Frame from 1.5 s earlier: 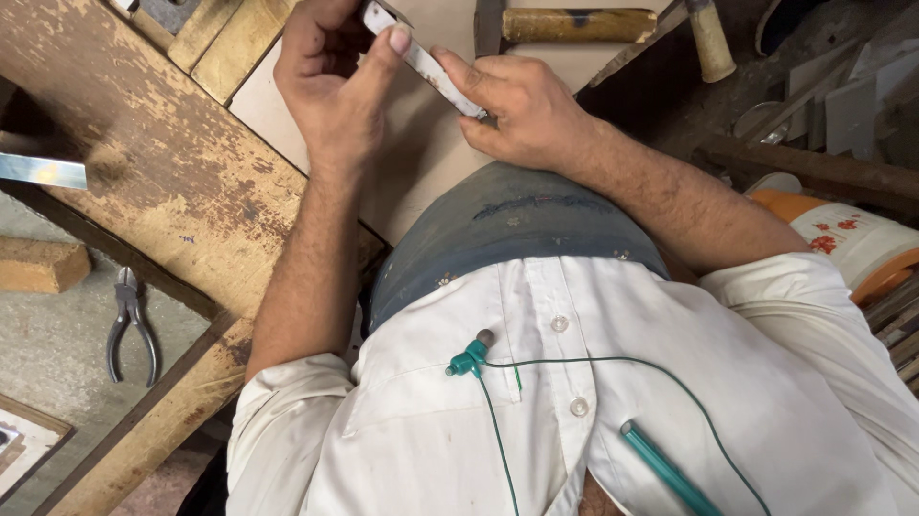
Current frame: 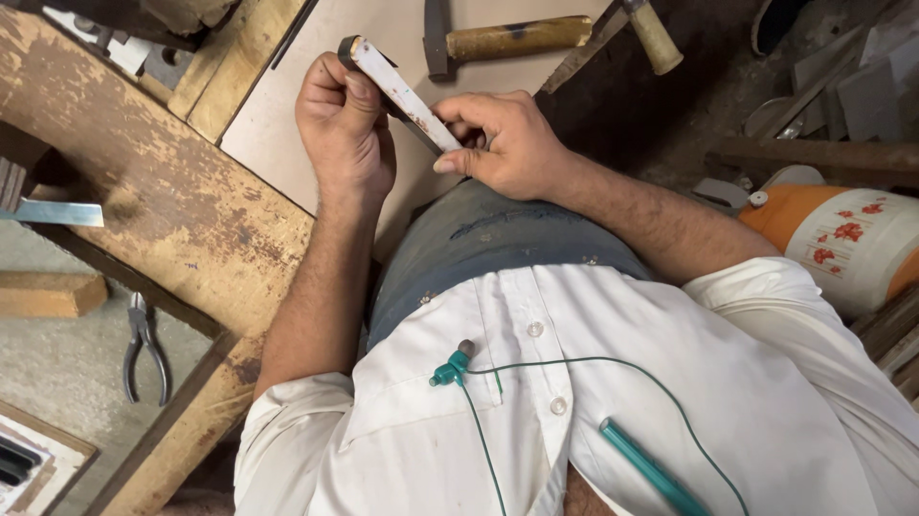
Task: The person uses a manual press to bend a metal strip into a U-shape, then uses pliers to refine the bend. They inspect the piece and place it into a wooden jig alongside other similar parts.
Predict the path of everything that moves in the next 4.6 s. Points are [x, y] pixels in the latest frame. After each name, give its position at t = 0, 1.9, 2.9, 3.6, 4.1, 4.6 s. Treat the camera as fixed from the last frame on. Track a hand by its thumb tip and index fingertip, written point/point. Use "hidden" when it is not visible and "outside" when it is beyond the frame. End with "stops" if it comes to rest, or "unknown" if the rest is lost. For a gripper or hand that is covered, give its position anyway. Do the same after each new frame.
bent dark steel strip: [379, 89] outside outside [453, 28] [463, 59] [476, 99]
narrow white wooden template: [406, 97] [545, 302] stops
steel press lever: hidden [749, 81] [775, 141] [778, 137] [788, 138] hidden
left hand: [355, 78]/[363, 85] outside [399, 19]/[425, 18] [393, 22]/[433, 22] [399, 21]/[440, 18] [474, 117]/[457, 102]
right hand: [437, 163]/[428, 121] [745, 113]/[785, 94] [778, 155]/[801, 142] [778, 159]/[805, 144] [788, 164]/[820, 146] [784, 94]/[813, 60]

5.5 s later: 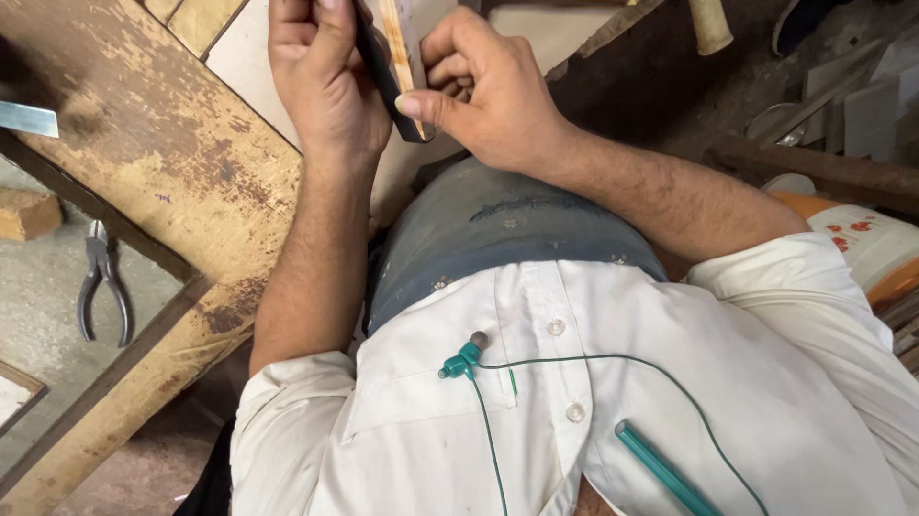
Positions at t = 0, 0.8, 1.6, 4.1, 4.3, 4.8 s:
bent dark steel strip: [379, 72] [362, 4] [374, 24] [357, 96] [361, 92] [390, 93]
narrow white wooden template: [404, 54] [412, 44] [406, 52] [330, 94] [335, 91] [363, 85]
thin metal scriber: hidden hidden hidden hidden [418, 48] [409, 74]
left hand: outside [400, 23]/outside [385, 16]/outside [359, 104]/[333, 73] [362, 111]/[338, 72] [389, 110]/[370, 68]
right hand: [401, 100]/[422, 63] [434, 99]/[443, 57] [451, 118]/[428, 59] unknown

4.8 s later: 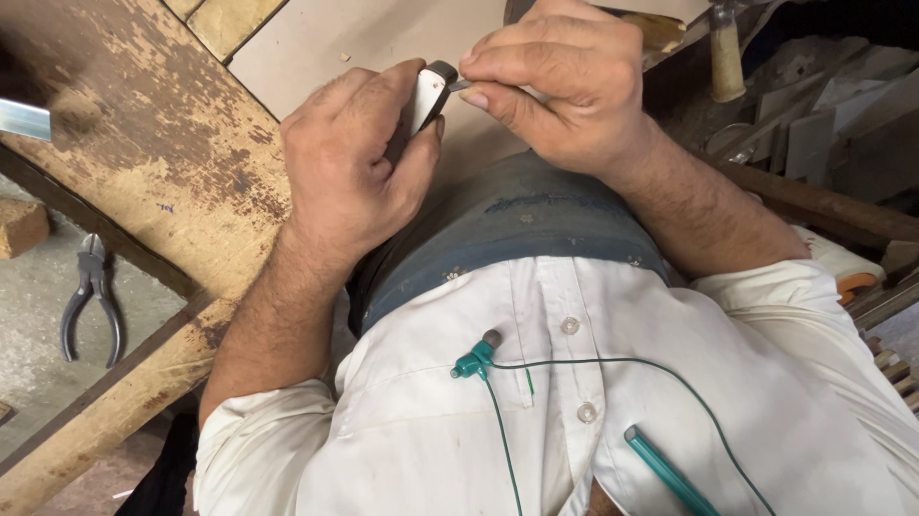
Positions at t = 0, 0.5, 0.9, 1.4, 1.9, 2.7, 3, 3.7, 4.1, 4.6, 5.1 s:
bent dark steel strip: [435, 100] [442, 104] [443, 105] [444, 107] [413, 111] [415, 55] [407, 55] [374, 73] [421, 125] [428, 101] [466, 117]
narrow white wooden template: [425, 100] [428, 103] [429, 104] [431, 105] [393, 116] [451, 76] [449, 77] [508, 148] stops
thin metal scriber: [468, 86] [465, 90] [464, 91] [463, 96] [476, 102] hidden hidden [458, 54] stops
left hand: [428, 118]/[419, 69] [435, 123]/[426, 68] [435, 124]/[425, 74] [431, 124]/[424, 78] [417, 128]/[397, 83] [431, 64]/[420, 40] [420, 58]/[414, 60] [364, 37]/[396, 50] [420, 83]/[432, 82] [453, 99]/[445, 49] [502, 108]/[489, 39]
right hand: [469, 93]/[475, 75] [465, 104]/[468, 78] [464, 102]/[468, 78] [468, 106]/[469, 85] [488, 108]/[474, 84] [447, 101]/[446, 85] [450, 105]/[443, 89] [465, 91]/[473, 13] [479, 92]/[474, 42] outside unknown

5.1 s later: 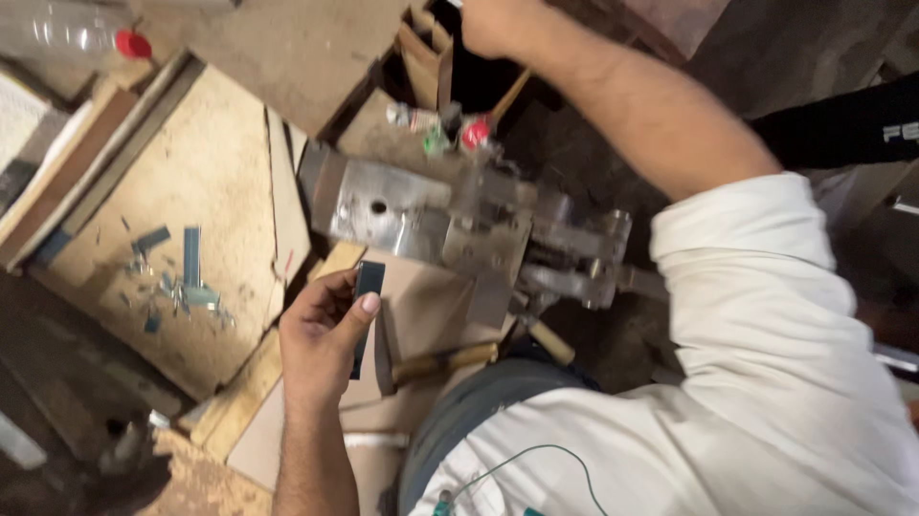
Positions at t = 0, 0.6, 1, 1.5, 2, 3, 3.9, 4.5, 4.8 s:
bent dark steel strip: [365, 312] [377, 287] [365, 302] [313, 340] [316, 348] [296, 370] [227, 427] [161, 482] [158, 472]
large iron tin snips: hidden [457, 21] outside [366, 145] [292, 226] [272, 214] [280, 314] [268, 327] [250, 336]
left hand: [376, 300]/[364, 274] [387, 270]/[375, 250] [368, 286]/[353, 266] [310, 331]/[298, 330] [317, 346]/[311, 347] [300, 366]/[295, 365] unknown

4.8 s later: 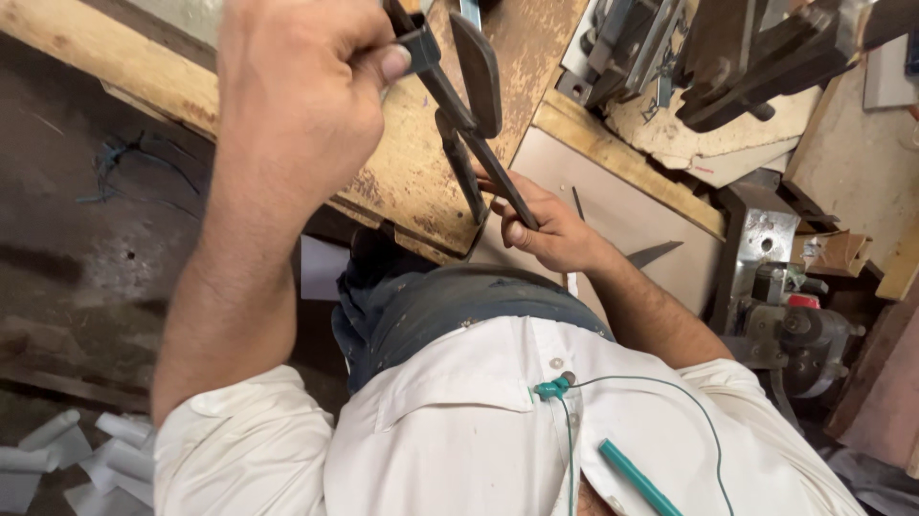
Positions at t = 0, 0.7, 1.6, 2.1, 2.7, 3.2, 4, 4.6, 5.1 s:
bent dark steel strip: [411, 53] [432, 46] [439, 63] [436, 59] [436, 55] [438, 64] [446, 77] [449, 73] [437, 71]
large iron tin snips: [459, 115] [460, 89] [468, 101] [464, 99] [464, 98] [470, 108] [478, 113] stops
left hand: [401, 41]/[384, 57] [432, 51]/[428, 46] [444, 65]/[441, 70] [440, 64]/[438, 66] [434, 65]/[429, 60] [444, 67]/[430, 65] [455, 76]/[444, 83] [455, 78]/[452, 76] [440, 99]/[394, 62]
right hand: [509, 232]/[508, 241] [505, 220]/[504, 236] [498, 223]/[492, 233] [508, 242]/[484, 161] [508, 246]/[472, 185] [508, 244]/[470, 200] [520, 244]/[469, 192] [507, 237]/[478, 212] [514, 240]/[472, 206]

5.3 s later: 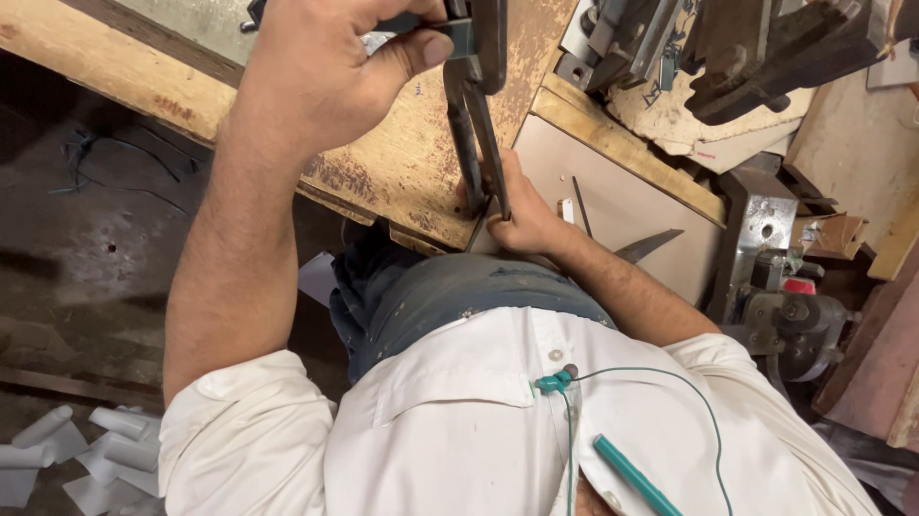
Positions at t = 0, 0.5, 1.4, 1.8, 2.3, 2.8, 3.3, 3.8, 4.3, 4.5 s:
bent dark steel strip: [442, 37] [434, 39] [422, 25] [424, 25] [428, 26] [420, 28] [427, 29] [427, 27] [412, 24] [412, 18]
large iron tin snips: [471, 86] [457, 82] [446, 72] [447, 71] [450, 75] [446, 76] stops
left hand: [436, 50]/[425, 29] [425, 30]/[412, 47] [390, 26]/[403, 32] [373, 25]/[399, 33] [385, 12]/[406, 35] [376, 17]/[401, 36] [399, 22]/[393, 51] [382, 29]/[402, 42] [381, 7]/[394, 17] [374, 10]/[402, 16]
right hand: [507, 217]/[479, 162] [508, 224]/[472, 198] [470, 231]/[448, 159] [449, 222]/[450, 171] [452, 211]/[463, 184] [463, 200]/[471, 169] [499, 203]/[470, 186] [469, 208]/[449, 158] [448, 202]/[458, 164] [457, 218]/[455, 161]

